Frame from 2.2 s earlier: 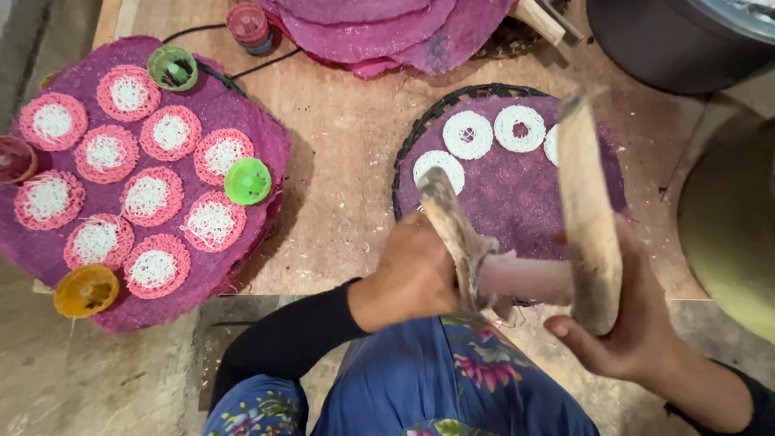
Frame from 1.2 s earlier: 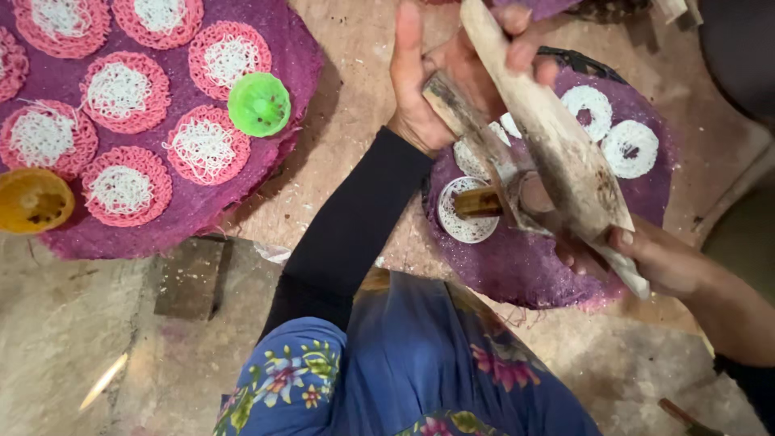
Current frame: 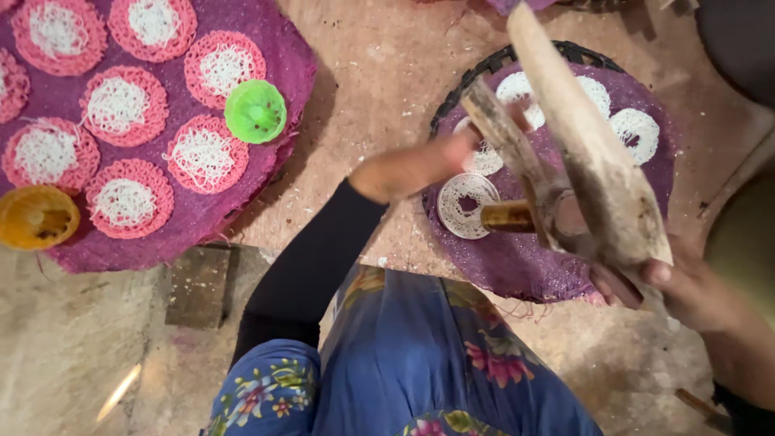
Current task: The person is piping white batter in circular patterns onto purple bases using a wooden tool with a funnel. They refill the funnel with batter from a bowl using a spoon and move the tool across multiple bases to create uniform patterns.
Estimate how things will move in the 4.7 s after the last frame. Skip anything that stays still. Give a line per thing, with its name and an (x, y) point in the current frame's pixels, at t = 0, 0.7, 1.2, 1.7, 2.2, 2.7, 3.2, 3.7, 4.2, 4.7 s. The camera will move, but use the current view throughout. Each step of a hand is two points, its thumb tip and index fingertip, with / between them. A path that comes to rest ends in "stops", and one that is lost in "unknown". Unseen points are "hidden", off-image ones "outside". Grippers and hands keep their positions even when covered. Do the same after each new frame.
wooden press body with brass nozzle: (551, 212) (470, 151) (472, 134) (575, 105) (532, 50) (507, 79) (515, 101) (559, 183) (512, 207) (493, 210)
wooden-handled press plunger: (605, 182) (529, 89) (518, 67) (653, 36) outside outside (567, 31) (621, 143) (547, 170) (518, 179)
white plastic ring mold: (469, 206) (477, 201) (562, 185) (482, 196) stops
woven tray with purple mat and white dough rings: (551, 176) (551, 176) (551, 176) (551, 176) (579, 179) (554, 156) (495, 171) stops
left hand: (487, 139)/(527, 107) (532, 168)/(512, 97) (534, 158)/(512, 84) (629, 134)/(622, 54) (607, 73)/outside (572, 99)/(554, 19) (575, 124)/(557, 49) (533, 241)/(581, 152) (367, 48)/(435, 95) (358, 63)/(399, 114)
right hand: (653, 269)/(596, 258) (456, 231)/(506, 172) (537, 184)/(555, 156) (694, 242)/(710, 226) (471, 281)/(478, 255) (537, 288)/(524, 263) (645, 241)/(627, 210) (682, 272)/(628, 220) (612, 209)/(578, 234) (569, 215)/(578, 238)

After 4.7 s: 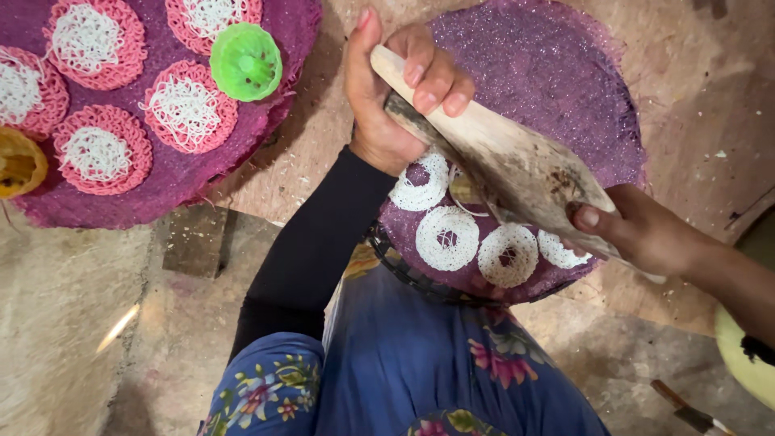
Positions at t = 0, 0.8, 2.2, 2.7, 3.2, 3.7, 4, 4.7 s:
wooden press body with brass nozzle: (494, 200) (431, 136) (425, 125) (442, 111) (447, 104) (542, 154) (671, 159) (645, 233)
wooden-handled press plunger: (527, 170) (504, 152) (460, 75) (479, 54) (470, 39) (605, 122) (669, 248) outside
white plastic ring mold: (472, 189) (472, 189) (572, 124) (599, 156) stops
woven tray with purple mat and white dough rings: (509, 151) (509, 151) (509, 151) (502, 142) (544, 161) (562, 110) stops
left hand: (360, 14)/(403, 82) (359, 5)/(377, 67) (496, 131)/(474, 67) (516, 118)/(480, 39) (516, 100)/(485, 24) (613, 167)/(624, 104) (640, 280)/(688, 263) (599, 227)/(592, 209)
right hand: (576, 212)/(580, 235) (544, 204)/(562, 219) (549, 180)/(585, 91) (649, 113)/(687, 65) (711, 154)/(695, 148) (741, 239)/(771, 222) outside outside

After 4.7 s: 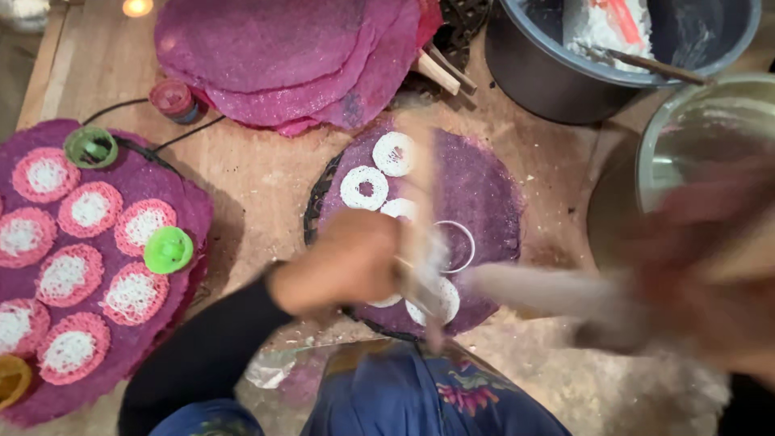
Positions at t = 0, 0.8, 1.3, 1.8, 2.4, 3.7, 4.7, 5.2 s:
wooden press body with brass nozzle: (424, 266) (420, 173) (493, 150) (466, 150) (423, 115) (406, 157) (292, 167) (429, 235)
wooden-handled press plunger: (642, 303) (408, 48) (444, 73) (431, 59) (376, 59) (354, 80) (412, 254) (595, 207)
dough knife with wooden handle: (642, 63) (628, 19) outside (648, 24) (576, 106) (494, 155) (591, 36) (591, 36)
left hand: (392, 277)/(384, 268) (495, 108)/(482, 74) (485, 134)/(475, 121) (491, 130)/(477, 118) (462, 98)/(416, 86) (447, 123)/(402, 86) (402, 144)/(387, 108) (450, 250)/(441, 216)
right hand: (546, 250)/(559, 209) (621, 42)/(628, 10) (605, 5)/(608, 7) (611, 41)/(605, 47) (613, 105)/(599, 95) (510, 195)/(509, 186) (478, 210)/(427, 199) (557, 253)/(583, 173)

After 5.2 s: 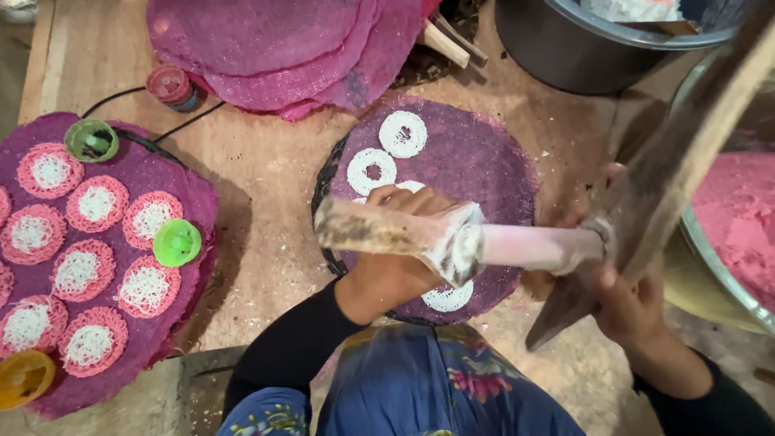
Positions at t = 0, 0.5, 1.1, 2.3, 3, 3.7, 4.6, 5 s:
wooden press body with brass nozzle: (448, 242) (475, 311) (549, 88) (480, 259) (416, 266) (403, 244) (418, 251) (355, 261)
wooden-handled press plunger: (642, 218) (528, 291) (591, 93) (510, 211) (435, 239) (437, 233) (440, 210) (375, 218)
white plastic ring mold: (457, 220) (457, 220) (457, 220) (457, 220) (457, 220) (457, 220) (457, 220) (431, 281)
left hand: (471, 259)/(462, 222) (483, 341)/(493, 295) (342, 267)/(305, 251) unknown
right hand: (595, 270)/(627, 175) (498, 361)/(526, 259) (544, 171)/(532, 162) (567, 297)/(530, 293) (509, 285)/(519, 278) (504, 276)/(535, 269) (502, 261)/(486, 265) (427, 291)/(411, 272)

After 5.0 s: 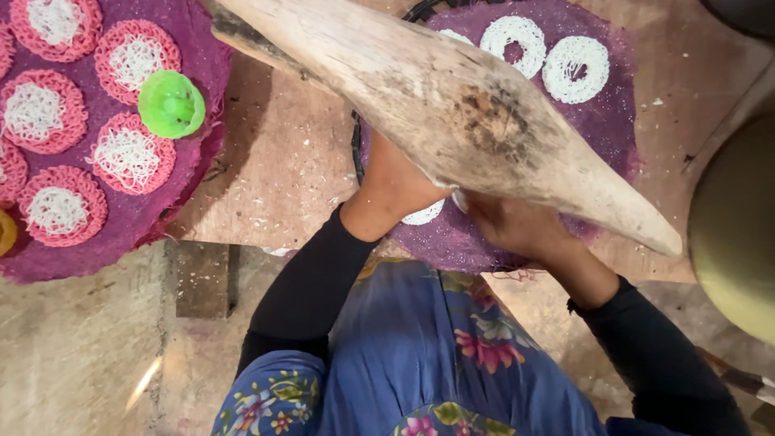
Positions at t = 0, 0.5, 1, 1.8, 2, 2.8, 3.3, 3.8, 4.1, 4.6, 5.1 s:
wooden press body with brass nozzle: (418, 167) (420, 162) (422, 156) (422, 146) (408, 147) (503, 142) (554, 223) (592, 187) (678, 204) (648, 145) (688, 109)
wooden-handled press plunger: (460, 115) (457, 107) (454, 101) (446, 93) (432, 90) (476, 209) (731, 208) outside outside outside outside
white plastic ring mold: (475, 197) (481, 195) (485, 191) (490, 194) (516, 224) (486, 181) stops
left hand: (481, 162)/(461, 103) (482, 157)/(452, 92) (480, 151)/(448, 89) (479, 146)/(450, 86) (472, 145)/(441, 83) (501, 152)/(475, 108) (551, 195)/(573, 163) (607, 255)/(669, 181) outside (611, 62)/outside (680, 26)/outside
right hand: (474, 212)/(462, 185) (477, 212)/(461, 188) (480, 218)/(473, 195) (484, 224)/(527, 157) (508, 256)/(563, 178) (685, 243)/(748, 174) (769, 79)/outside (759, 114)/(743, 93) outside outside outside

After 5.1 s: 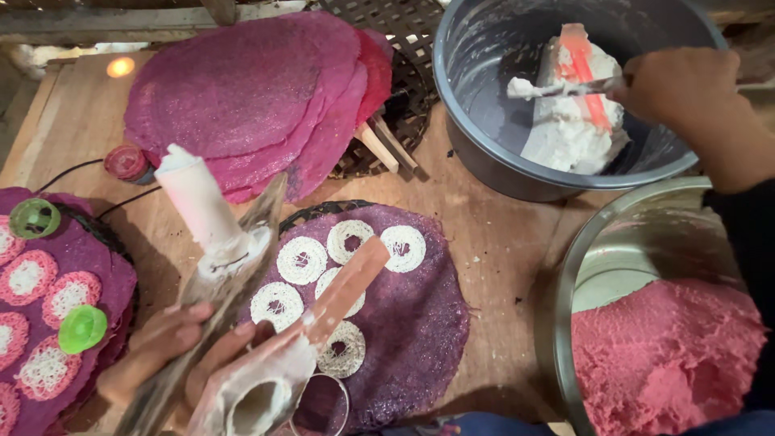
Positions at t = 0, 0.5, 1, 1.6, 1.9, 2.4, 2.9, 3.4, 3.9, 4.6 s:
wooden press body with brass nozzle: (260, 394) (309, 381) (287, 368) (318, 353) (272, 296) (213, 398) (138, 341) (93, 338) outside (205, 434)
wooden-handled press plunger: (230, 266) (273, 261) (252, 263) (273, 266) (200, 250) (116, 305) (59, 308) (11, 319) outside (352, 396)
dough knife with wooden handle: (587, 87) (584, 89) (578, 162) (547, 129) (544, 133) (344, 351) outside (297, 401) (486, 194) hidden
left hand: (253, 343)/(217, 332) (340, 345)/(317, 326) (331, 344)/(308, 326) (364, 333)/(341, 312) (290, 286)/(257, 269) (214, 330)/(172, 327) (153, 322)/(120, 325) (174, 340)/(136, 326) (126, 340)/(81, 309) outside/(225, 418)
right hand: (613, 96)/(636, 90) (572, 95)/(575, 96) (580, 169)/(575, 161) (565, 145)/(573, 135) (590, 172)/(591, 139) (384, 375)/(381, 336) outside (341, 429)/(344, 404) (397, 241)/(420, 242) outside/(343, 391)

